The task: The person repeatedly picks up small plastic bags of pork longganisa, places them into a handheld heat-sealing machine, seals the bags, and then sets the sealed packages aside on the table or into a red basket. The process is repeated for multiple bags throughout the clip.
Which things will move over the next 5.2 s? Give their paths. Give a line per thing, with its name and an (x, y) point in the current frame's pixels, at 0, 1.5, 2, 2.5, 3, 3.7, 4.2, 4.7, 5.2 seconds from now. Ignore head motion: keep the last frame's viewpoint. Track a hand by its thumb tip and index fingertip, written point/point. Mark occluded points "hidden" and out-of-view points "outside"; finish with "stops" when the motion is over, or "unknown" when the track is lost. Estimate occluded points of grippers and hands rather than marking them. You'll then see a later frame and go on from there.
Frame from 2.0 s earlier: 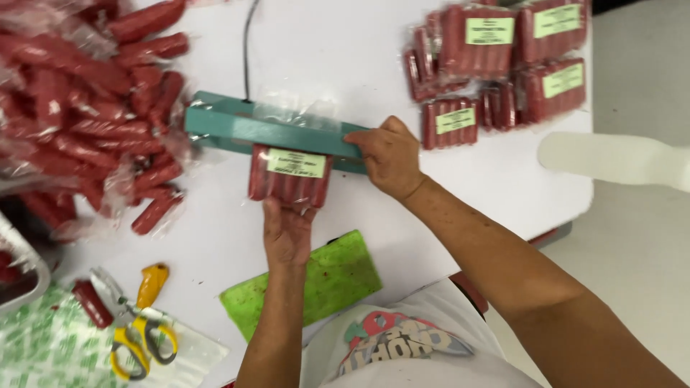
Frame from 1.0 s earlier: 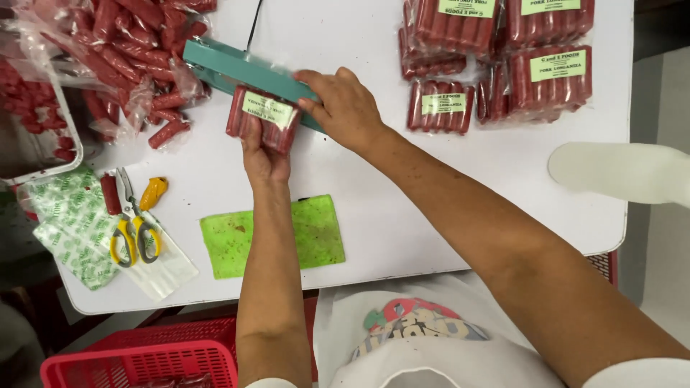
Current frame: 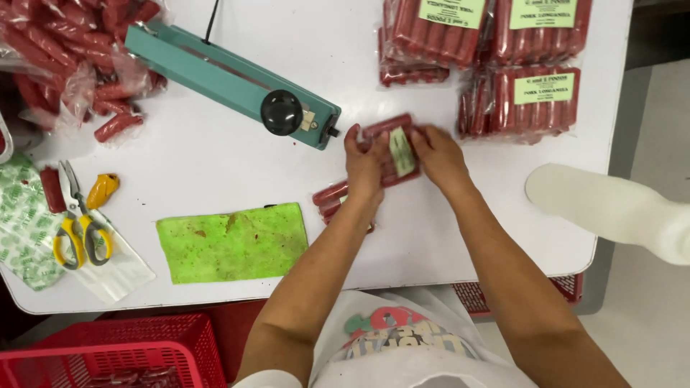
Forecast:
teal heat sealer: (232, 84) (247, 88) (274, 88) (252, 87) (225, 86) (223, 80) (223, 80) (223, 80) (216, 80)
labelled longganisa pack: (390, 151) (216, 118) (229, 118) (209, 120) (216, 129) (333, 212) stops
labelled longganisa pack: (438, 26) (438, 26) (438, 26) (438, 26) (438, 26) (438, 26) (368, 148) (310, 204) (206, 111)
left hand: (389, 130)/(358, 124) (179, 103)/(184, 97) (200, 123)/(217, 110) (172, 124)/(187, 96) (194, 128)/(198, 118) (330, 204)/(307, 194) (348, 170)/(345, 145) (287, 186)/(295, 178) (168, 105)/(177, 101)
right hand: (410, 131)/(412, 130) (296, 99)/(283, 91) (309, 93)/(306, 89) unknown

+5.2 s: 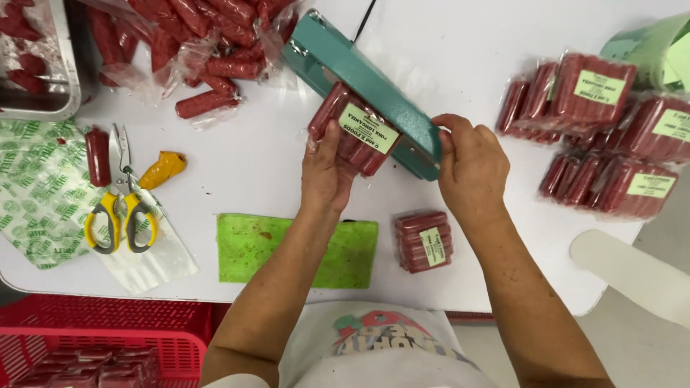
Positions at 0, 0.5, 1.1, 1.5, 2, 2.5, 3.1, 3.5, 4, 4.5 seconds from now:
labelled longganisa pack: (355, 129) (356, 125) (362, 122) (355, 127) (435, 280) (437, 252) (433, 241) stops
labelled longganisa pack: (592, 92) (592, 92) (592, 92) (592, 92) (592, 92) (592, 92) (488, 219) (446, 275) (362, 132) (357, 134)
left hand: (333, 121)/(333, 114) (330, 120)/(340, 104) (374, 125)/(279, 104) (327, 144)/(334, 120) (402, 280)/(382, 240) (435, 255)/(400, 238) (516, 230)/(496, 201) (449, 257)/(452, 246) (343, 132)/(350, 117) (332, 128)/(332, 117)
right hand: (444, 130)/(440, 122) (453, 129)/(438, 119) (451, 127)/(437, 116) (450, 135)/(438, 115) (463, 297)/(474, 250) (590, 173)/(651, 119) (517, 249)/(571, 194) (499, 262)/(506, 244) (438, 147)/(443, 119) (453, 123)/(444, 112)

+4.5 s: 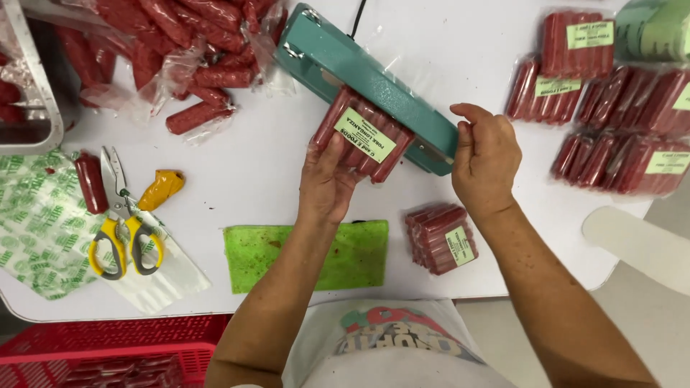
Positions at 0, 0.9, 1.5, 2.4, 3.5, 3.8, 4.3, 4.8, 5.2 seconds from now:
teal heat sealer: (369, 88) (359, 87) (381, 105) (396, 111) stops
labelled longganisa pack: (362, 135) (357, 134) (361, 152) (427, 226) (326, 284) (426, 243) (421, 243) (417, 245) (460, 245)
labelled longganisa pack: outside outside outside outside outside outside outside outside (530, 293)
left hand: (338, 135)/(337, 123) (333, 146)/(343, 121) (377, 175)/(368, 137) (452, 243)/(400, 225) (304, 341)/(326, 308) (468, 283)/(422, 230) (457, 260)/(404, 221) (460, 254)/(400, 217) (510, 272)/(500, 230)
right hand: (468, 122)/(457, 111) (469, 120)/(458, 104) (485, 161)/(470, 124) (467, 244)/(461, 211) (378, 335)/(376, 284) (477, 269)/(459, 240) outside outside (539, 328)/(538, 256)

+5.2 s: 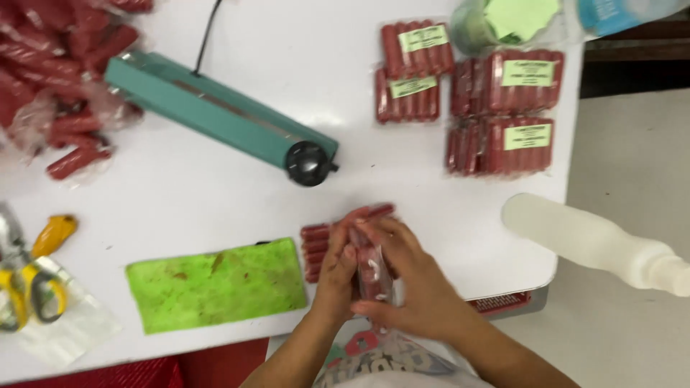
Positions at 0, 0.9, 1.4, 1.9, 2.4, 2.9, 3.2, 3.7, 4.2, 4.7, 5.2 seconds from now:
teal heat sealer: (223, 116) (171, 109) (200, 106) (205, 96) (205, 99) (202, 113) (261, 134) stops
labelled longganisa pack: (383, 250) (486, 231) (486, 231) (486, 231) (486, 231) (486, 231) (486, 231) (486, 231) (486, 231) (434, 215) (402, 201)
labelled longganisa pack: (370, 267) (221, 158) (217, 153) (229, 157) (232, 158) (223, 153) (256, 231) (419, 266) (473, 245) (435, 253) (410, 238)
left hand: (348, 248)/(357, 214) (199, 151)/(200, 146) (185, 141)/(190, 139) (177, 158)/(208, 141) (174, 175)/(195, 164) (203, 160)/(207, 136) (252, 250)/(240, 205) (430, 267)/(419, 247) (486, 252)/(453, 229) (455, 260)/(415, 234) (364, 252)/(318, 228)
right hand: (359, 296)/(359, 226) (262, 149)/(261, 132) (285, 138)/(282, 140) (285, 136)/(282, 139) (286, 136)/(282, 139) (285, 140)/(278, 143) (322, 229)/(305, 185) (481, 283)/(484, 257) (496, 246)/(498, 238) (456, 239)/(455, 220) (389, 297)/(391, 254)

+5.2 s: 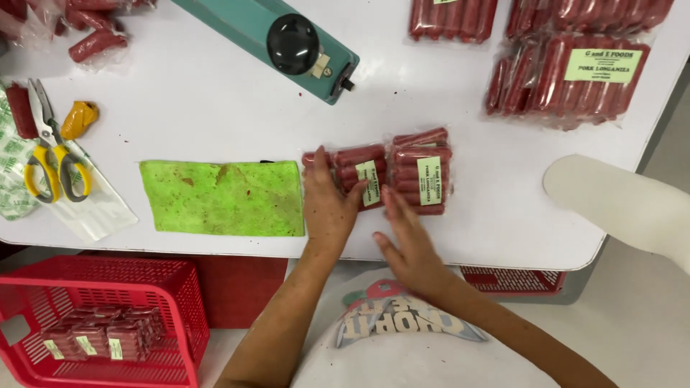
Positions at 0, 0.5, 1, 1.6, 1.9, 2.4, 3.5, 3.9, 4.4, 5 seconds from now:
teal heat sealer: (270, 38) (270, 38) (270, 38) (270, 38) (270, 38) (270, 38) outside outside outside outside
labelled longganisa pack: (361, 178) (339, 197) (319, 175) (413, 183) stops
labelled longganisa pack: outside outside outside outside outside outside (243, 105) (195, 36) (190, 34) (216, 44)
left hand: (364, 182)/(316, 146) (335, 195)/(324, 174) (318, 183)/(291, 149) (428, 192)/(379, 140) (477, 16)/outside outside (219, 87)/(241, 76) (150, 20)/(164, 21) (149, 20)/(158, 17) (173, 34)/(190, 23)
right hand: (378, 230)/(388, 185) (343, 245)/(347, 207) (324, 182)/(346, 163) (441, 193)/(476, 156) (487, 197)/(523, 159) (518, 173)/(505, 143) (231, 35)/outside outside (269, 6)/(264, 7) (273, 6)/(272, 12)

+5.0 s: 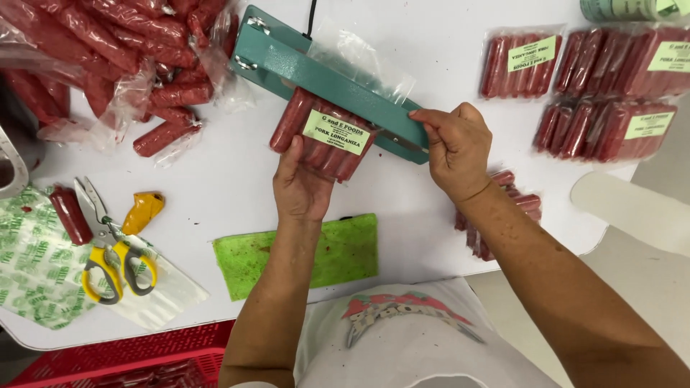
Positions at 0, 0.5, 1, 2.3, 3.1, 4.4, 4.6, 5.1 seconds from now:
teal heat sealer: (332, 86) (330, 87) (330, 97) (355, 108) (355, 108) (332, 86) stops
labelled longganisa pack: (325, 134) (322, 131) (320, 132) (400, 212) stops
labelled longganisa pack: (520, 65) (520, 65) (520, 65) (513, 65) (423, 258) (328, 137) stops
left hand: (296, 137)/(303, 119) (293, 137)/(303, 117) (290, 148)/(299, 119) (403, 239)/(384, 220) (410, 244)/(415, 225) (305, 140)/(306, 114) (305, 142)/(308, 114) (291, 152)/(301, 124)
right hand: (428, 120)/(414, 118) (427, 119)/(413, 117) (429, 122)/(410, 115) (519, 95)/(523, 34) (484, 254)/(485, 228) (451, 124)/(426, 67) (451, 124)/(424, 66) (448, 126)/(420, 70)

